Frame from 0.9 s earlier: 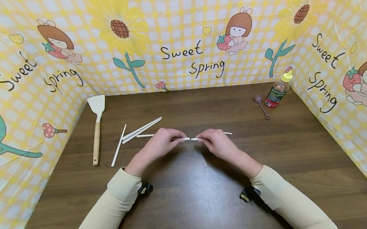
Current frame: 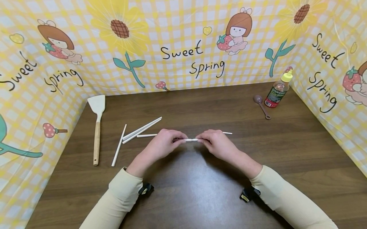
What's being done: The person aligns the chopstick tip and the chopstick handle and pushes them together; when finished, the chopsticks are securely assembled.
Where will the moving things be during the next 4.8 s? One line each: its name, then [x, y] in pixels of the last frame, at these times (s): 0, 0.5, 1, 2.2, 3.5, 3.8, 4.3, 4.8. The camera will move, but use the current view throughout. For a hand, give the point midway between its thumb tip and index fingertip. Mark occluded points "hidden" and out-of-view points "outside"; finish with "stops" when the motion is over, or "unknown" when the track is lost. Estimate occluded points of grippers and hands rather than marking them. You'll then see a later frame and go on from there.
white chopstick handle: [182, 140] [183, 141] [184, 141] [184, 142] [179, 139] [172, 134] [161, 131] [145, 129]
white chopstick tip: [201, 140] [201, 141] [201, 141] [202, 142] [200, 137] [194, 131] [183, 125] [167, 120]
left hand: [180, 141] [181, 142] [182, 142] [183, 143] [177, 139] [171, 134] [160, 130] [148, 126]
right hand: [191, 140] [190, 140] [190, 141] [191, 142] [191, 138] [194, 132] stops

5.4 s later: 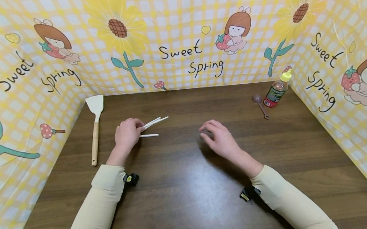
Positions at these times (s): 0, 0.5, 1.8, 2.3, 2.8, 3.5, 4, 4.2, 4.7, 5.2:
white chopstick handle: [136, 130] [134, 135] hidden hidden hidden hidden hidden hidden [132, 137] [132, 137]
white chopstick handle: [147, 135] [147, 135] [149, 135] [149, 135] [149, 137] [156, 131] [158, 127] [160, 128] [162, 129] [167, 131]
white chopstick tip: hidden hidden [218, 132] [218, 133] [218, 136] [213, 129] [212, 129] [211, 129] [208, 131] [206, 134]
left hand: [138, 127] [135, 129] [149, 134] [148, 134] [147, 136] [154, 130] [157, 125] [159, 126] [162, 128] [166, 130]
right hand: [194, 133] [195, 134] [206, 130] [206, 133] [207, 135] [203, 128] [201, 128] [200, 129] [197, 131] [195, 134]

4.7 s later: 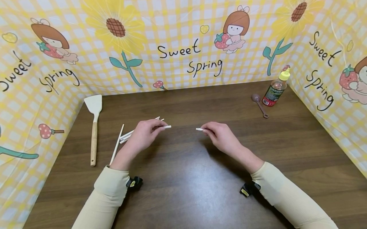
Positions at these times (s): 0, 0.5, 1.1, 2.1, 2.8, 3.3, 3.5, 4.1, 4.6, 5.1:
white chopstick handle: [161, 128] [166, 130] [172, 133] [178, 137] [180, 138] stops
white chopstick tip: [206, 130] [204, 133] [202, 135] [200, 137] [199, 138] stops
left hand: [161, 127] [165, 130] [171, 133] [177, 137] [178, 138] unknown
right hand: [196, 130] [194, 134] [192, 136] [190, 138] [189, 139] stops

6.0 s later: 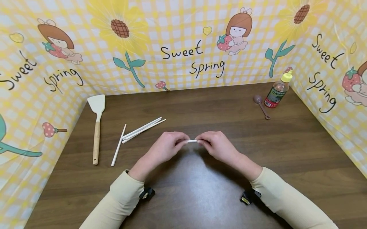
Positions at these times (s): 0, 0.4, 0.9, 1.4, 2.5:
white chopstick handle: [183, 141] [182, 141] [170, 136] [156, 133] [143, 135]
white chopstick tip: [201, 141] [202, 140] [192, 132] [178, 126] [165, 126]
left hand: [182, 142] [180, 141] [168, 136] [157, 132] [145, 131]
right hand: [190, 141] [191, 139] [195, 132] stops

